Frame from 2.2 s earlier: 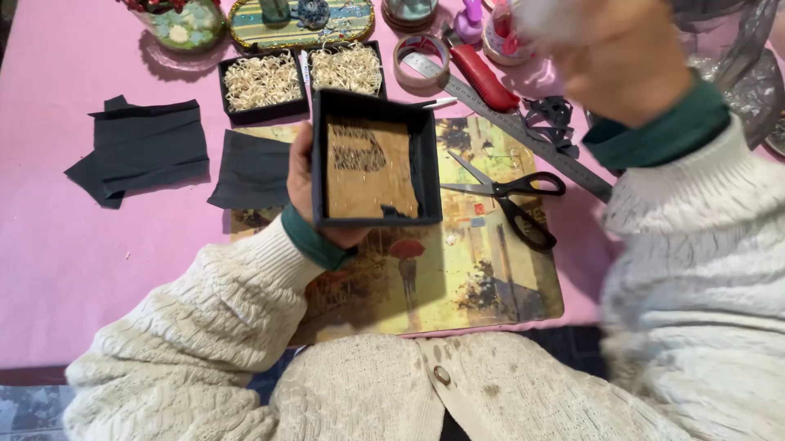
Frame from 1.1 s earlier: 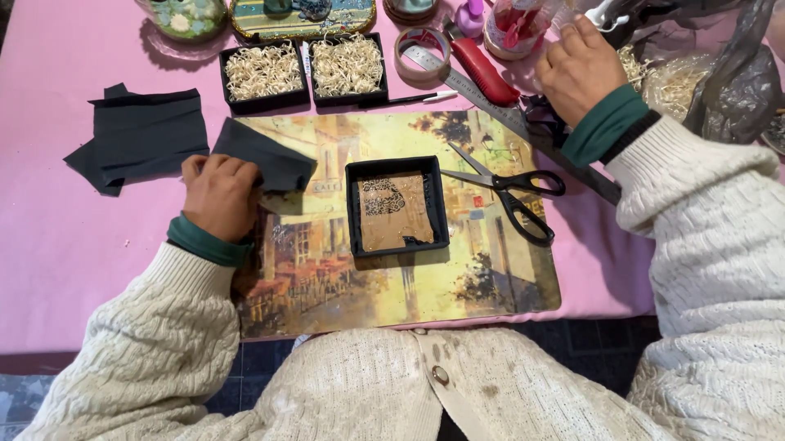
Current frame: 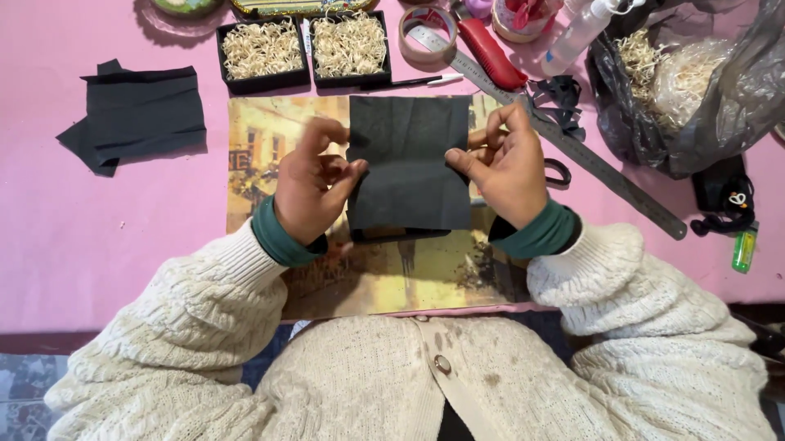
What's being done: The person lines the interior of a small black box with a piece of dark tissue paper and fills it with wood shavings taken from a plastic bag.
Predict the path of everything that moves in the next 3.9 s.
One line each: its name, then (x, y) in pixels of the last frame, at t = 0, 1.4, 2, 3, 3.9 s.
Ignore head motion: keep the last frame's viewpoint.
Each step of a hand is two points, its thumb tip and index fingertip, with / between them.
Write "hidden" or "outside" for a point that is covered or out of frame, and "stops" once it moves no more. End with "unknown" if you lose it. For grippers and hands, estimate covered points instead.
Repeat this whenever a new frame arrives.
small black box: (399, 235) (399, 235) (399, 235) (392, 192) (392, 187)
dark tissue paper sheet: (408, 163) (395, 189) (393, 192) (393, 193) (408, 195)
left hand: (358, 161)/(341, 139) (362, 207)/(359, 160) (362, 215)/(360, 165) (352, 192)/(354, 182) (411, 196)/(414, 180)
right hand: (453, 151)/(489, 132) (431, 200)/(424, 159) (426, 208)/(420, 167) (431, 195)/(431, 185) (454, 176)/(440, 159)

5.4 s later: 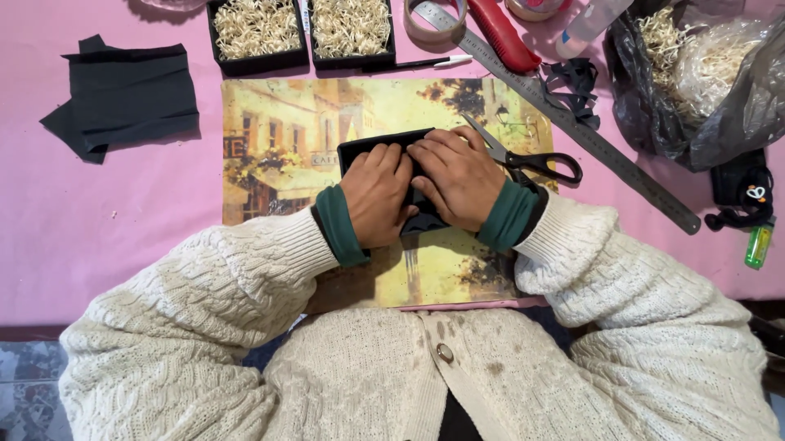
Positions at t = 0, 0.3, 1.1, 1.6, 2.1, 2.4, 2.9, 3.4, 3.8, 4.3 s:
small black box: (395, 184) (396, 184) (395, 183) (365, 152) stops
dark tissue paper sheet: (411, 198) (402, 184) (411, 203) (385, 143) (357, 126) (355, 124) (362, 138) (383, 176) stops
left hand: (416, 204)/(406, 153) (407, 208)/(372, 156) (421, 202)/(432, 171) (400, 152)/(382, 119) (395, 179)/(420, 148) (399, 176)/(422, 143) (393, 179)/(404, 131) (391, 150)/(408, 135) (387, 151)/(413, 134) (384, 180)/(410, 172)
right hand: (410, 175)/(411, 146) (409, 182)/(413, 150) (434, 151)/(440, 141) (441, 132)/(441, 123) (430, 148)/(424, 130) (431, 142)/(426, 123) (410, 195)/(413, 110) (433, 150)/(407, 98) (437, 145)/(406, 99) (437, 139)/(406, 98)

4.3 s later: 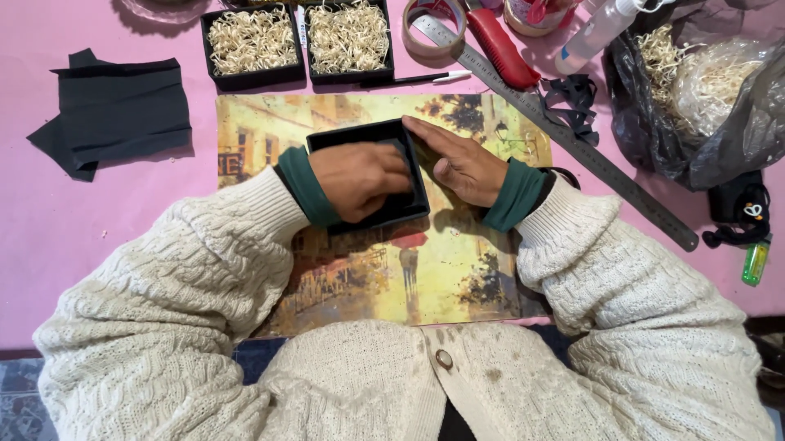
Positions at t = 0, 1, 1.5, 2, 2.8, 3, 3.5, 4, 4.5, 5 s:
small black box: (367, 175) (378, 180) (379, 186) (401, 196) (406, 200) (400, 200) (395, 194) stops
dark tissue paper sheet: (386, 196) (398, 200) (384, 190) (401, 197) (407, 202) (410, 219) (412, 214) (406, 223) (407, 215) (409, 214)
left hand: (383, 198)/(409, 190) (402, 192)/(424, 181) (396, 134)/(401, 128) (374, 139)/(366, 146) (394, 166)/(374, 147) (429, 202)/(429, 186) (422, 198)/(434, 164) (423, 214)/(438, 211) (418, 184)/(430, 169) (423, 193)/(418, 159)
right hand: (438, 162)/(405, 117) (459, 143)/(414, 111) (416, 189)/(417, 181) (445, 166)/(430, 137) (467, 102)/(447, 105) (447, 133)/(442, 128) (442, 125)/(432, 118) (435, 130)/(427, 123) stops

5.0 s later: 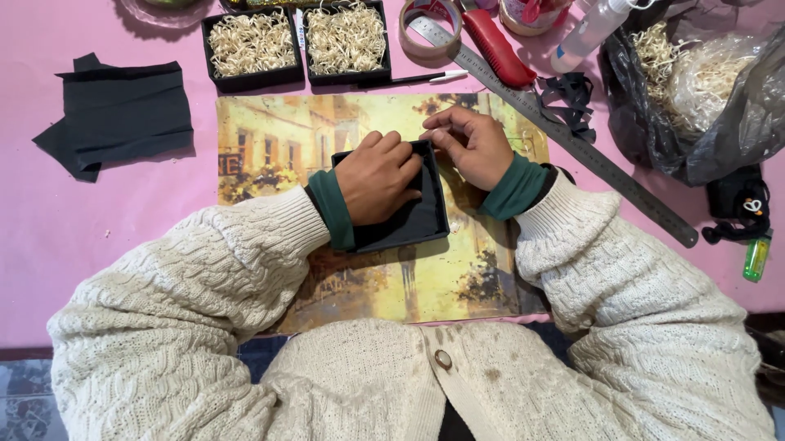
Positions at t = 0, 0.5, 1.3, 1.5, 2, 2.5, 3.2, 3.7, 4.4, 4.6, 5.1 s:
dark tissue paper sheet: (407, 214) (407, 214) (406, 217) (405, 216) (406, 217) (407, 216) (395, 203) (391, 187) stops
left hand: (420, 194)/(415, 159) (421, 192)/(422, 152) (422, 195)/(406, 167) (421, 194)/(404, 169) (421, 192)/(403, 168) (413, 197)/(421, 154) (372, 164)/(387, 127) (380, 150)/(380, 129) (381, 152)/(383, 140) stops
right hand: (434, 133)/(424, 126) (432, 133)/(422, 127) (424, 152)/(416, 132) (424, 146)/(415, 136) (423, 145)/(413, 139) (459, 134)/(442, 115) (432, 194)/(444, 172) (411, 150)/(411, 129) (401, 148)/(404, 132) (402, 145)/(402, 137) (427, 143)/(418, 138)

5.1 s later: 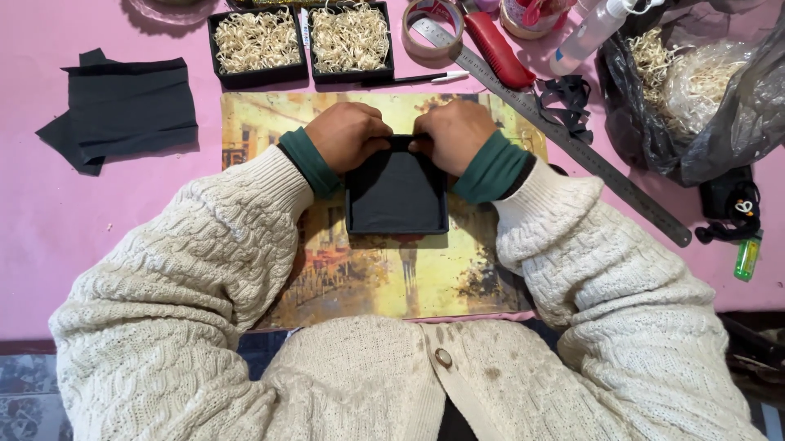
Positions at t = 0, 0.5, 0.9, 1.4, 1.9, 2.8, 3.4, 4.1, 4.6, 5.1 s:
small black box: (396, 185) (392, 188) (396, 193) (395, 192) (390, 193) (391, 194) (405, 177) stops
dark tissue paper sheet: (396, 187) (394, 192) (397, 198) (404, 211) (399, 208) (398, 196) (405, 181) (405, 165) (402, 155) (407, 157)
left hand: (387, 144)/(384, 141) (390, 144)/(389, 141) (411, 160)/(390, 130) (425, 198)/(425, 156) (415, 181)/(419, 159) (382, 226)/(381, 180) (369, 252)/(355, 203) (384, 234)/(362, 207) (380, 249)/(376, 114) (384, 224)/(373, 114)
right hand: (430, 141)/(421, 136) (431, 118)/(455, 136) (439, 95)/(431, 95) (475, 83)/(416, 98) (468, 86)/(413, 101) (424, 193)/(401, 141) (440, 192)/(419, 126) (434, 233)/(397, 176) (408, 243)/(374, 192) (373, 257)/(339, 191)

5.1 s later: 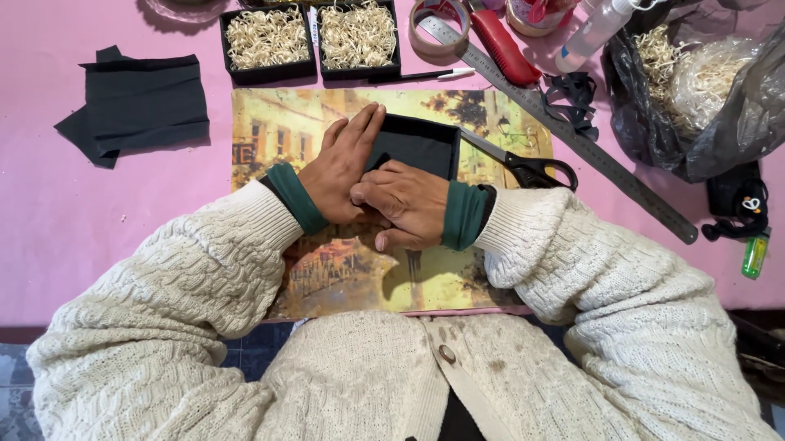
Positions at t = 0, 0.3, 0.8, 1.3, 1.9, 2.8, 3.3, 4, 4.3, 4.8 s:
small black box: (407, 165) (408, 168) (412, 166) (394, 141) stops
dark tissue paper sheet: (413, 149) (396, 172) (422, 171) (397, 131) (397, 139) stops
handful of wood shavings: (659, 56) (659, 56) (659, 56) (659, 56) (660, 48) (769, 12) (644, 14) (394, 128) (394, 114) (402, 124)
left hand: (390, 217)/(381, 108) (383, 239)/(384, 109) (405, 238)/(410, 141) (414, 198)/(421, 141) (422, 215)/(435, 169) (375, 114)/(358, 84) (356, 103)/(347, 85) (376, 134)/(378, 111) (355, 123)/(356, 106) (381, 135)/(370, 119)
right hand: (379, 248)/(346, 183) (414, 200)/(400, 133) (445, 158)/(463, 110) (638, 107)/(619, 108) (644, 96)/(648, 43) (738, 44)/(747, 32) (634, 54)/(641, 30) (410, 148)/(411, 131) (444, 123)/(441, 108) (434, 130)/(416, 115)

